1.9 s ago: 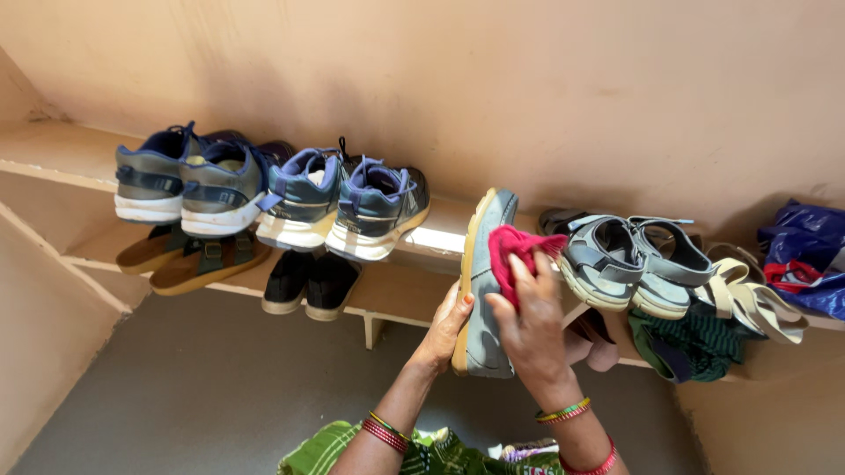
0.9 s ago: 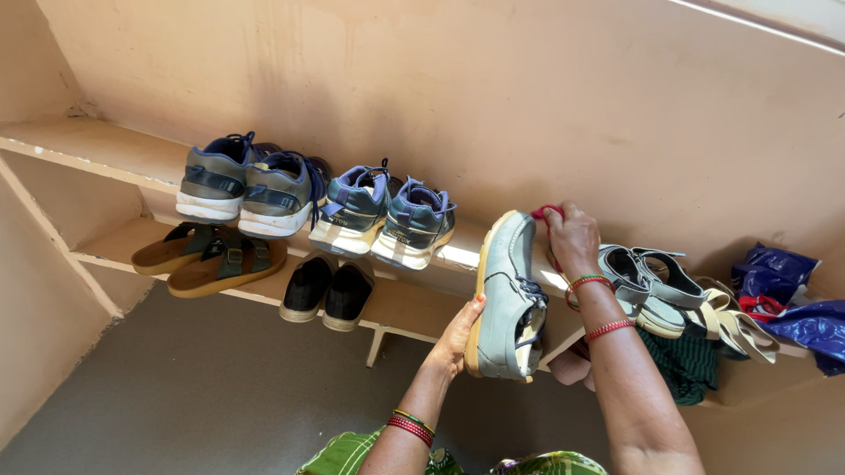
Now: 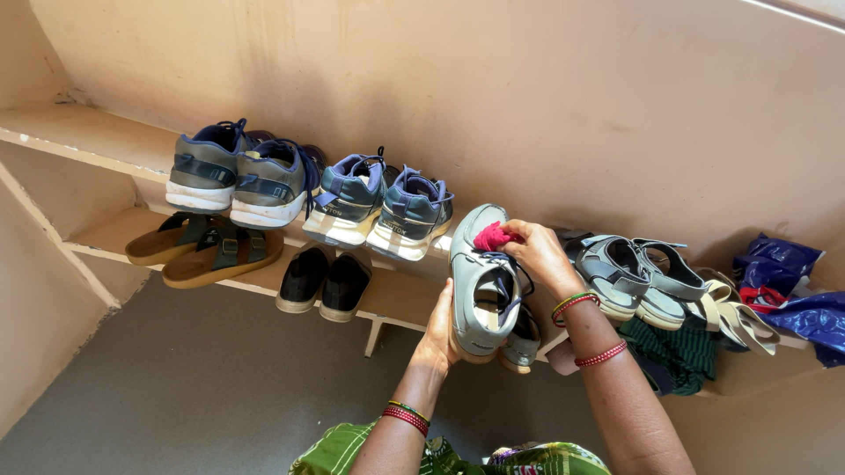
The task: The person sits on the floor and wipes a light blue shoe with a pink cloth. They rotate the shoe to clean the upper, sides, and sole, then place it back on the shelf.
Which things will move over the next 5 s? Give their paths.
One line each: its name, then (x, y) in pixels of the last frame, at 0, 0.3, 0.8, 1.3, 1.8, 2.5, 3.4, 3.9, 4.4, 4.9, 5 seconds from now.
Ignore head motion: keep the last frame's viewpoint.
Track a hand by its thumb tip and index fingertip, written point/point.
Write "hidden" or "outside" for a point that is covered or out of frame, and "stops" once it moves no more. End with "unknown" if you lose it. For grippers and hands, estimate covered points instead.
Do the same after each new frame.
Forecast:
light blue lace-up shoe: (483, 282) (489, 288) (491, 287) (493, 286) (492, 290) (500, 288) (510, 300) (513, 298) (497, 288) stops
pink cloth: (494, 237) (493, 226) (491, 223) (511, 235) (494, 231) (502, 205) (507, 216) (515, 210) (507, 202) (508, 207) (515, 212)
left hand: (448, 279)/(487, 278) (454, 283)/(496, 284) (454, 281)/(495, 282) (457, 283)/(498, 281) (457, 283)/(496, 280) (463, 286)/(499, 287) (483, 296)/(501, 298) (484, 296)/(502, 296) (473, 284)/(480, 276) (483, 303)/(457, 262) (481, 301)/(459, 263)
right hand: (504, 245)/(501, 226) (504, 226)/(505, 211) (499, 237)/(491, 222) (526, 239)/(511, 234) (510, 232)/(491, 228) (508, 217)/(501, 207) (518, 219)/(508, 217) (525, 209)/(516, 209) (514, 202)/(513, 199) (515, 207)/(514, 209) (523, 212)/(518, 213)

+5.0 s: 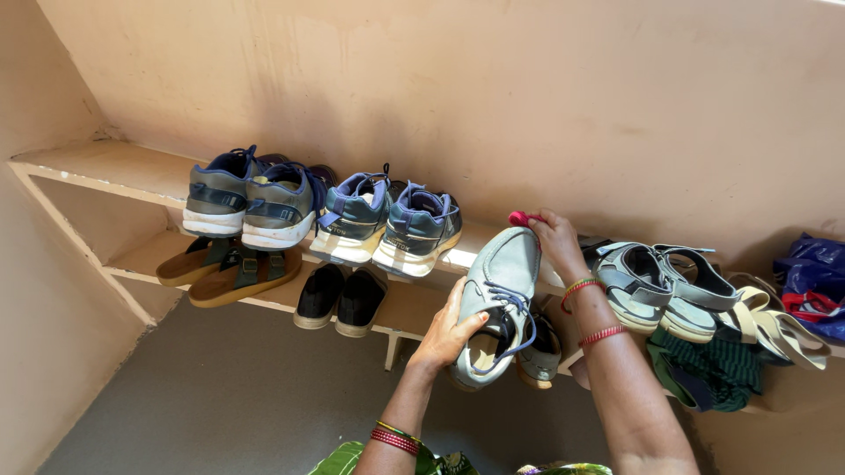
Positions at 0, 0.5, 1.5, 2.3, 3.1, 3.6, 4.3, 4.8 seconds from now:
pink cloth: (522, 219) (537, 264) (530, 279) (560, 296) (497, 269) (491, 275) (508, 282) (518, 281)
left hand: (483, 316)/(462, 276) (479, 315)/(459, 276) (487, 319)/(462, 275) (502, 322)/(458, 279) (504, 326)/(458, 280) (503, 325)/(457, 279) (504, 325)/(459, 279) (475, 311)/(477, 283)
right hand: (530, 219)/(526, 220) (537, 279)/(540, 261) (533, 299)/(534, 277) (562, 304)/(573, 287) (528, 287)/(502, 276) (507, 276)/(484, 265) (529, 280)/(513, 277) (530, 302)/(519, 281)

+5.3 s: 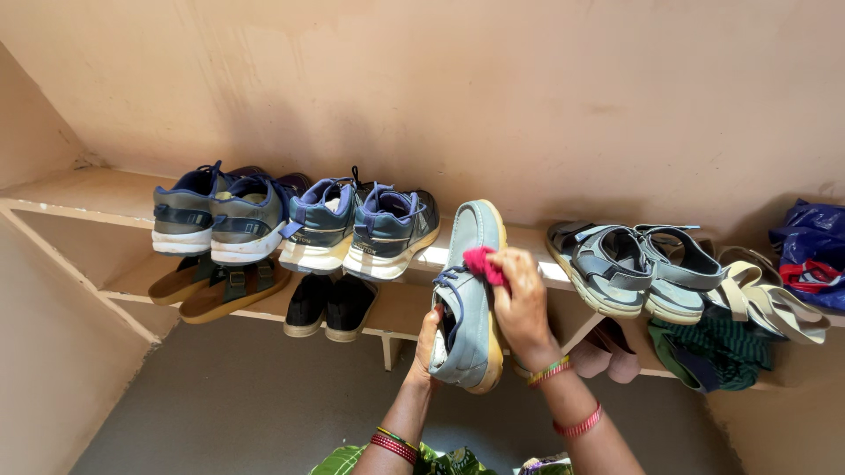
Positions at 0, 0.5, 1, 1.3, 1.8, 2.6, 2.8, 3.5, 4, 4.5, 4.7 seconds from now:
light blue lace-up shoe: (469, 296) (464, 297) (465, 289) (472, 285) (466, 287) (498, 264) (518, 248) (515, 251) (513, 253) stops
pink cloth: (482, 264) (472, 226) (470, 325) (475, 289) (480, 322) (503, 302) (534, 284) (504, 304) (511, 271) (479, 287) (481, 295)
left hand: (437, 307)/(465, 299) (431, 304)/(461, 295) (428, 306)/(456, 294) (441, 306)/(462, 300) (435, 303)/(462, 294) (445, 304)/(468, 287) (488, 344)/(478, 296) (484, 333)/(471, 296) (478, 317)/(469, 309) (458, 305)/(451, 305) (465, 313)/(457, 310)
right hand: (498, 280)/(491, 260) (490, 246)/(474, 230) (474, 355)/(462, 333) (487, 309)/(473, 289) (483, 341)/(475, 320) (477, 340)/(496, 307) (498, 315)/(527, 280) (492, 329)/(501, 300) (523, 292)/(521, 262) (483, 326)/(472, 297) (491, 320)/(486, 295)

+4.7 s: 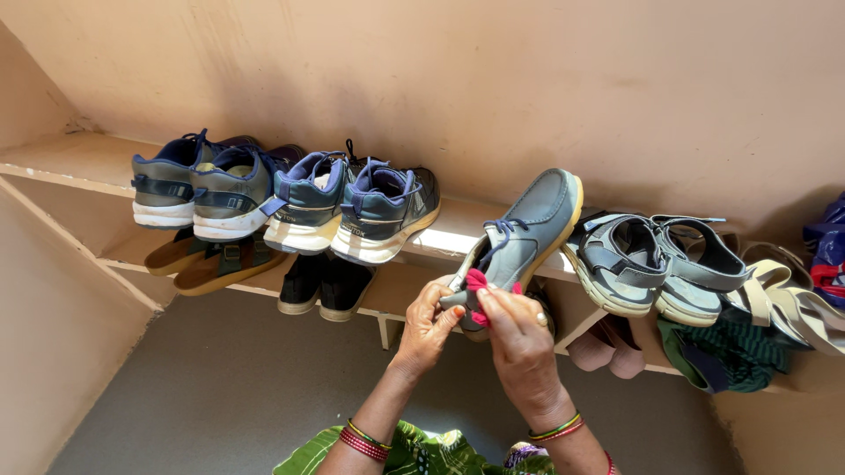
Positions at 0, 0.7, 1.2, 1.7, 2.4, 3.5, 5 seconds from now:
light blue lace-up shoe: (515, 243) (514, 242) (510, 245) (508, 241) (510, 244) (511, 245) (509, 267)
pink cloth: (479, 290) (490, 279) (520, 274) (478, 306) (494, 294) (497, 288) (449, 333)
left hand: (464, 307)/(456, 303) (471, 317)/(463, 311) (474, 313)/(469, 306) (469, 309)/(465, 302) (463, 306)/(460, 304) (468, 310)/(462, 305) (448, 324)/(450, 312)
right hand: (489, 319)/(484, 292) (497, 310)/(491, 275) (520, 290)/(518, 266) (488, 323)/(477, 307) (498, 314)/(488, 302) (499, 318)/(487, 293) (463, 361)/(445, 337)

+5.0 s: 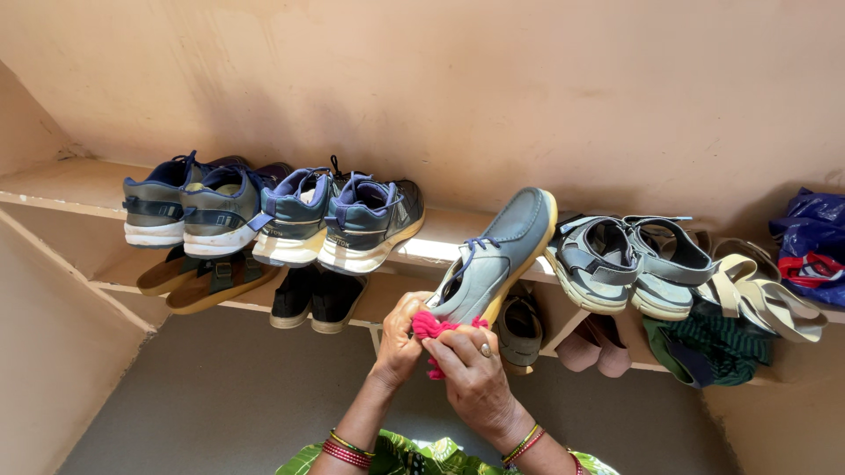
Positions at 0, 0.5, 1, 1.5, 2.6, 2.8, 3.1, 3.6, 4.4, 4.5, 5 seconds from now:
light blue lace-up shoe: (491, 267) (492, 275) (483, 268) (488, 285) (465, 304) (463, 299) (459, 298) (452, 313) (443, 325) (446, 323) (434, 310)
pink cloth: (434, 331) (482, 298) (454, 315) (476, 308) (552, 286) (560, 289) (544, 295) (535, 284) (450, 297) (465, 287) (517, 285)
left hand: (434, 323)/(435, 311) (427, 323)/(426, 313) (438, 315)/(451, 304) (451, 307)/(457, 299) (445, 335)/(435, 328) (442, 337)/(428, 326) (442, 330)/(431, 310) (427, 323)/(431, 314) (461, 345)/(465, 329) (465, 344)/(467, 331) (421, 319)/(422, 320)
right hand: (449, 358)/(430, 334) (495, 312)/(481, 284) (474, 324)/(458, 298) (501, 322)/(486, 296) (522, 296)/(551, 266) (525, 302)/(554, 269) (509, 309)/(539, 275) (518, 294)/(531, 270) (454, 319)/(450, 298) (468, 308)/(466, 288) (510, 291)/(511, 276)

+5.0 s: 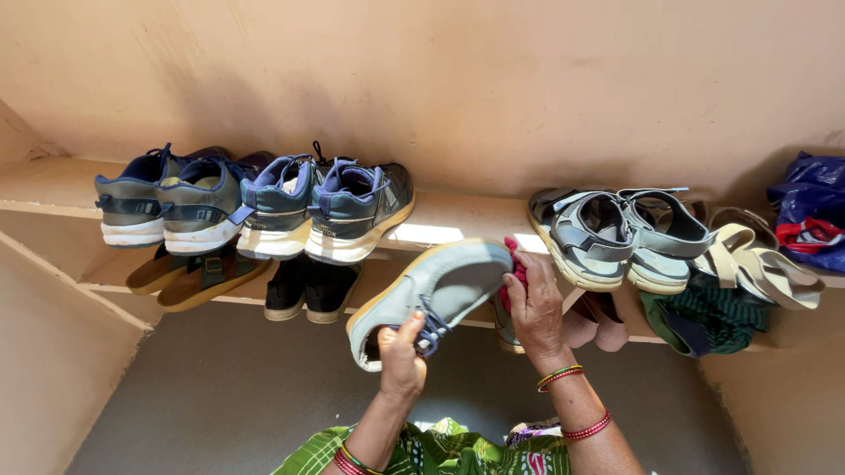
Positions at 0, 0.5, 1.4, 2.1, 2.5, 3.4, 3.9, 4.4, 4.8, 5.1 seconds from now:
light blue lace-up shoe: (430, 298) (436, 309) (433, 307) (433, 289) (432, 288) (431, 289) (434, 289) (441, 281) stops
pink cloth: (514, 269) (476, 278) (456, 289) (475, 253) (446, 269) (456, 246) (455, 276) (464, 381) (449, 395) (449, 401)
left hand: (418, 309)/(418, 310) (415, 311)/(426, 303) (416, 311)/(428, 302) (400, 302)/(419, 284) (399, 303)/(420, 285) (401, 304)/(420, 287) (401, 303)/(420, 286) (392, 300)/(422, 280) (402, 300)/(423, 282) (418, 318)/(422, 305)
right hand: (507, 276)/(507, 260) (472, 301)/(478, 274) (473, 313)/(463, 292) (488, 279)/(480, 258) (468, 291)/(457, 271) (458, 290)/(454, 258) (431, 324)/(435, 293) (443, 367)/(452, 328) (422, 371)/(433, 322) (421, 369)/(428, 335)

